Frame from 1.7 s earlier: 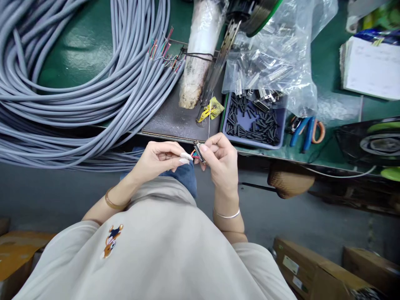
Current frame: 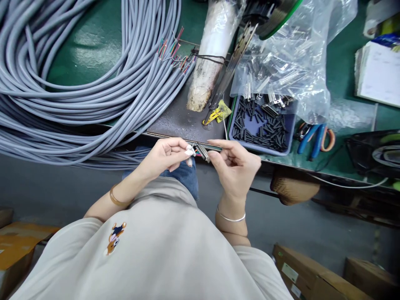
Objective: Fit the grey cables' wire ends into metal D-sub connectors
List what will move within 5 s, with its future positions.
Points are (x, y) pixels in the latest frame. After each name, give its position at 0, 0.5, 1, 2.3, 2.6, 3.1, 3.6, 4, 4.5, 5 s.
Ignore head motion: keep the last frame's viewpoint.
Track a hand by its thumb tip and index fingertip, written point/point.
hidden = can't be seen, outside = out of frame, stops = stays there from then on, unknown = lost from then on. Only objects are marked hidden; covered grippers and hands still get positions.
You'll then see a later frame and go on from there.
grey cable with D-sub connector: (189, 152) (193, 165) (195, 148) (193, 152) (191, 148) (190, 142) (190, 137) (191, 129) stops
thin silver solder wire: (226, 131) (257, 123) (258, 106) (221, 131) (227, 126) (220, 131) (219, 126) (220, 115) stops
left hand: (199, 155)/(189, 154) (195, 172)/(194, 174) (202, 150)/(197, 151) (199, 159)/(196, 148) (194, 151)/(190, 153) (197, 147)/(194, 147) (197, 140)/(194, 140) (196, 130)/(196, 133) stops
right hand: (205, 149)/(206, 145) (255, 136)/(248, 142) (256, 116)/(258, 120) (202, 155)/(197, 155) (210, 150)/(210, 137) (226, 148)/(224, 137) (211, 142)/(214, 147) (211, 137)/(214, 143) (210, 133)/(209, 137) (207, 132)/(206, 137)

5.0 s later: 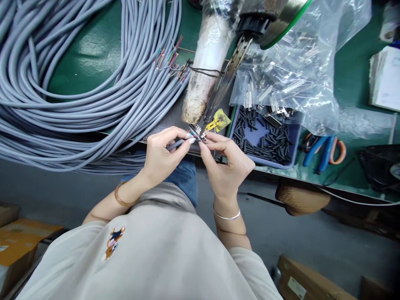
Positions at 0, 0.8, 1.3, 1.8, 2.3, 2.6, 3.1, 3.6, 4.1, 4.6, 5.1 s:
grey cable with D-sub connector: (187, 139) (187, 141) (188, 178) (164, 166) hidden hidden hidden hidden hidden hidden hidden
grey cable with exposed coloured wires: hidden hidden hidden (164, 96) (164, 141) (189, 157) (188, 156) (183, 152) (190, 156) (180, 152) (185, 157)
thin silver solder wire: (215, 126) (214, 129) (240, 145) (234, 144) (225, 140) (220, 138) (215, 136) (212, 131) (213, 134) (211, 135) (208, 138)
left hand: (192, 140)/(191, 143) (191, 143)/(192, 146) (186, 182)/(191, 184) (165, 108)/(168, 109) (170, 165)/(167, 136) (197, 162)/(193, 160) (194, 160)/(187, 158) (187, 153)/(183, 162) (195, 162)/(189, 160) (188, 151)/(182, 160) (191, 158)/(185, 166)
right hand: (202, 144)/(201, 150) (203, 147)/(202, 153) (278, 160)/(274, 161) (275, 180)/(325, 175) (342, 227)/(281, 194) (215, 156)/(209, 154) (201, 152)/(202, 160) (191, 151)/(191, 154) (198, 154)/(197, 158) (199, 152)/(199, 149) (192, 156)/(193, 157)

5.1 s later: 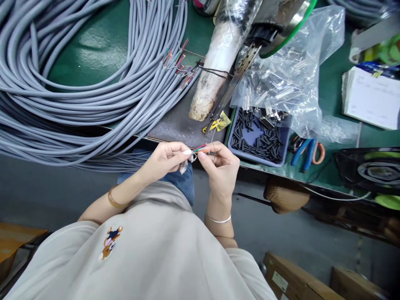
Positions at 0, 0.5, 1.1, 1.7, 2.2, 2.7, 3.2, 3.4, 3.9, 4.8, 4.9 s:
grey cable with exposed coloured wires: (191, 153) (193, 156) (192, 154) (186, 150) (191, 155) (193, 156) (193, 159) stops
left hand: (200, 153)/(190, 162) (200, 160)/(193, 163) (198, 156)/(191, 161) (193, 151)/(184, 159) (199, 157)/(189, 159) (199, 162)/(193, 161) (195, 164)/(195, 163) stops
right hand: (197, 152)/(197, 153) (199, 155)/(201, 157) (198, 154)/(200, 159) (199, 148)/(197, 150) (198, 150)/(200, 153) (198, 153)/(199, 156) (200, 155)/(199, 159) (200, 157)/(198, 158) (199, 158)/(198, 161) (203, 158)/(201, 161) (202, 159)/(199, 161)

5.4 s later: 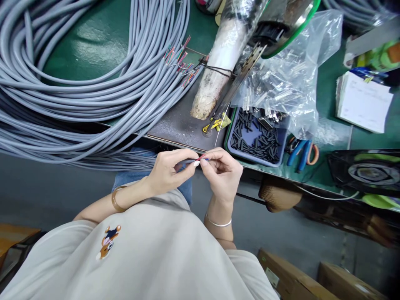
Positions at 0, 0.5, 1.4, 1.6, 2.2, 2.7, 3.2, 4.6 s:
grey cable with exposed coloured wires: (196, 161) (192, 157) (189, 155) (190, 156) (189, 156) (191, 157) (190, 154) (186, 150)
left hand: (197, 163)/(197, 165) (197, 161)/(193, 163) (199, 157)/(189, 159) (196, 157)/(190, 161) (194, 157)/(189, 161) (195, 158)/(191, 163) (193, 156)/(189, 159) (193, 152)/(182, 156)
right hand: (199, 158)/(198, 161) (202, 152)/(198, 162) (197, 156)/(195, 158) (197, 156)/(197, 159) (198, 155)/(196, 156) (199, 156)/(197, 159) (198, 157)/(197, 162) (196, 155)/(192, 151)

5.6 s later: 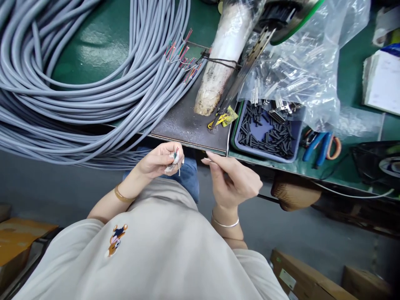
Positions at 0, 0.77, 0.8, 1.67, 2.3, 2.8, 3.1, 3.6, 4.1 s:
grey cable with exposed coloured wires: (175, 156) (194, 156) (195, 157) (195, 155) (156, 170) (155, 171) (156, 171) (183, 158) (219, 200)
thin silver solder wire: (229, 142) (228, 139) (227, 139) (221, 135) (224, 142) (224, 139) (225, 145) (239, 166) hidden
left hand: (177, 159)/(169, 161) (202, 160)/(197, 159) (202, 160)/(198, 160) (206, 160)/(196, 161) (153, 169)/(152, 174) (154, 169)/(153, 172) (154, 170)/(154, 171) (190, 160)/(181, 162) (216, 199)/(219, 215)
right hand: (212, 163)/(207, 154) (204, 156)/(203, 162) (205, 155)/(203, 162) (201, 152)/(200, 159) (235, 156)/(241, 150) (212, 160)/(215, 160) (207, 164)/(210, 167) (232, 224)/(229, 219) (299, 139)/(306, 149)

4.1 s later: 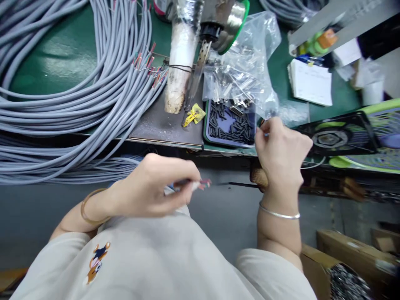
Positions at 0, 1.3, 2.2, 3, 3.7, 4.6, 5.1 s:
grey cable with exposed coloured wires: (195, 184) (176, 145) (181, 147) (176, 137) (178, 133) stops
metal D-sub connector: hidden (223, 139) (185, 137) (186, 134) (188, 130) stops
thin silver solder wire: hidden (237, 120) (206, 113) (207, 115) (208, 112) stops
left hand: (193, 184)/(197, 197) (184, 146)/(176, 150) (191, 148)/(182, 151) (182, 136)/(176, 142) (183, 133)/(178, 138) stops
right hand: (254, 128)/(260, 135) (235, 137)/(242, 139) (189, 147)/(188, 145) (192, 146)/(195, 148) (192, 140)/(195, 143) stops

